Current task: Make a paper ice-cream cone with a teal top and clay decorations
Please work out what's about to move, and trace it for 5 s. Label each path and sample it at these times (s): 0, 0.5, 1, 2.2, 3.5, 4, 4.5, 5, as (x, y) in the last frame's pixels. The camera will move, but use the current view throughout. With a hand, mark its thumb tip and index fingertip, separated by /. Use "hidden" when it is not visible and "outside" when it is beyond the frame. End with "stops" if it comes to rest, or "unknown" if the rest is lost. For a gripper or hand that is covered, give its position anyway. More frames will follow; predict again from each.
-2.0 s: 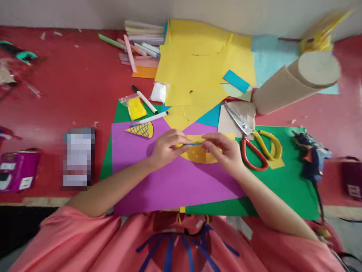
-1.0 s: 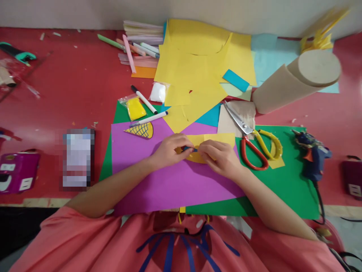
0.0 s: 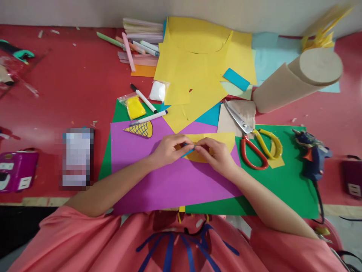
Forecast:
small fringed teal paper piece: (188, 149) (193, 146) (194, 144) (191, 145) (185, 140) stops
beige tissue sheet: (235, 120) (235, 120) (235, 120) (235, 120) (237, 118) (257, 105) (200, 156) (194, 132)
left hand: (195, 146)/(191, 149) (193, 143)/(194, 143) (195, 144)/(193, 143) (190, 139)/(188, 144) (169, 121)/(181, 122) (175, 126)/(183, 123) (193, 148)/(190, 147) (179, 124)/(175, 123)
right hand: (195, 147)/(196, 151) (200, 143)/(199, 145) (199, 144)/(198, 146) (210, 132)/(213, 143) (220, 140)/(220, 129) (267, 125)/(271, 110) (207, 143)/(206, 137) (232, 119)/(234, 133)

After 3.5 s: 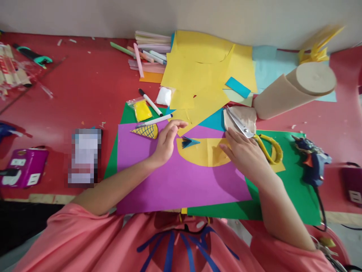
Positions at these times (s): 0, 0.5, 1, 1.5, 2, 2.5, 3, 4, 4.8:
beige tissue sheet: (239, 123) (257, 111) (203, 157) (198, 134) (195, 135) (204, 136) (205, 145) (211, 140) (205, 156)
left hand: (175, 124)/(186, 125) (181, 128)/(188, 126) (197, 150)/(193, 149) (184, 127)/(180, 126) (183, 130)/(179, 125) (192, 139)/(189, 138) (184, 134)/(185, 135) (192, 153)/(198, 132) (195, 149)/(203, 147)
right hand: (222, 143)/(222, 133) (267, 130)/(271, 116) (210, 146)/(209, 140) (234, 124)/(236, 137) (215, 136)/(208, 130) (215, 139)/(212, 137) (220, 139)/(216, 138) (210, 143)/(210, 143) (200, 161)/(205, 148)

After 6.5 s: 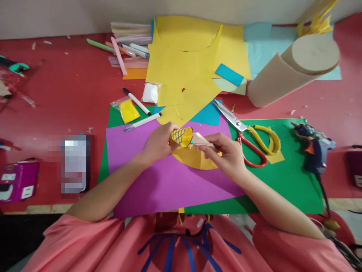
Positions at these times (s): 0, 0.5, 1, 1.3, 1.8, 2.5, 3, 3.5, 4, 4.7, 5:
yellow paper cone with grid pattern: (182, 137) (187, 139) (189, 140) (190, 145) (182, 139) (180, 143) (182, 150) (178, 147) (182, 151) (181, 147) (180, 146)
beige tissue sheet: (201, 141) (203, 141) (201, 140) (200, 144) (191, 137) (189, 139) (185, 143) (181, 147) (180, 147) (177, 146) (176, 145)
left hand: (179, 141)/(177, 133) (182, 145)/(182, 131) (184, 144)/(184, 134) (181, 146)/(185, 136) (173, 142)/(177, 136) (176, 139)/(175, 139) (184, 144)/(179, 147) (185, 148)/(178, 147) stops
right hand: (199, 146)/(200, 142) (198, 143)/(198, 141) (200, 141)/(197, 138) (197, 144)/(205, 148) (199, 147)/(193, 138) (190, 160)/(182, 145) (180, 169)/(179, 157) (189, 162)/(179, 148) (180, 167)/(179, 154) (184, 161)/(177, 149) (184, 163)/(174, 153)

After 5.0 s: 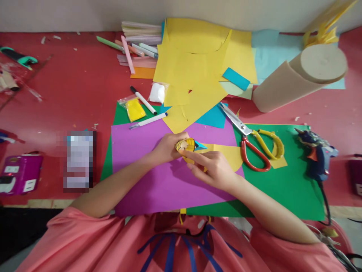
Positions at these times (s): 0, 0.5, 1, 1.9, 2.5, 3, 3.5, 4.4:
yellow paper cone with grid pattern: (185, 147) (186, 155) (188, 155) (187, 152) (184, 135) (181, 129) (184, 129) hidden
beige tissue sheet: (182, 146) hidden hidden hidden (181, 135) hidden hidden hidden
beige paper towel roll: (299, 78) (299, 78) (299, 78) (299, 78) (299, 78) (298, 80) (284, 109) (224, 129)
left hand: (190, 148)/(183, 148) (192, 153)/(187, 153) (193, 149)/(190, 149) (193, 152)/(191, 145) (187, 142)/(185, 134) (185, 135)/(182, 124) (181, 132)/(182, 120) (201, 146)/(194, 129)
right hand: (189, 163)/(180, 153) (184, 166)/(182, 158) (184, 168)/(185, 153) (187, 163)/(182, 150) (317, 107)/(332, 81) (275, 96)/(309, 72) (288, 116)/(275, 107) (224, 140)/(210, 123)

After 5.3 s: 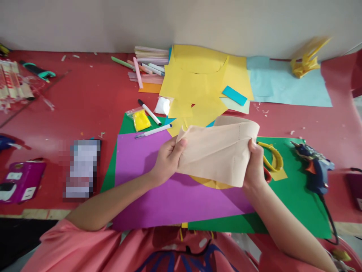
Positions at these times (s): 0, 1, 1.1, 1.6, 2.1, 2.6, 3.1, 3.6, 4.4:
yellow paper cone with grid pattern: hidden (195, 143) (195, 143) (180, 147) (187, 140) (185, 142) (194, 149) (196, 158) (198, 155)
beige tissue sheet: (208, 153) (177, 136) (179, 144) (214, 144) (250, 138) (236, 153) (206, 168) (203, 170) (209, 173)
beige paper towel roll: (240, 134) (293, 107) stops
left hand: (186, 136)/(185, 149) (162, 127)/(168, 124) (170, 131)/(174, 133) (184, 146)/(184, 140) (185, 146)/(183, 141) (198, 149)/(192, 144) (186, 148)/(191, 147) (188, 152)/(192, 152) (190, 154)/(194, 154)
right hand: (247, 139)/(226, 136) (284, 122)/(344, 100) (274, 134)/(319, 114) (222, 146)/(221, 142) (236, 142)/(237, 143) (234, 141)/(235, 143) (213, 155)/(211, 156) (206, 165)/(206, 174) (208, 160)/(210, 157)

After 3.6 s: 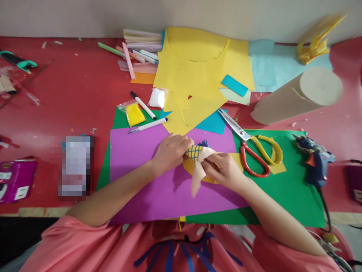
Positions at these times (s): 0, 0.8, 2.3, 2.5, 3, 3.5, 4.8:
yellow paper cone with grid pattern: (193, 153) (195, 150) (192, 155) (189, 149) (194, 156) (195, 161) (194, 161)
beige tissue sheet: (201, 166) (206, 169) (205, 169) (197, 161) (200, 157) (201, 164) (201, 160)
left hand: (186, 147)/(190, 147) (187, 149)/(192, 149) (191, 154)/(194, 150) (189, 149)/(190, 144) (193, 151)/(196, 148) (194, 156)/(197, 153) (199, 160)/(198, 153)
right hand: (203, 161)/(204, 170) (206, 155)/(207, 153) (203, 166)/(195, 163) (192, 189)/(194, 160) (199, 158)/(199, 161) (200, 160)/(200, 162) (199, 160)/(196, 162)

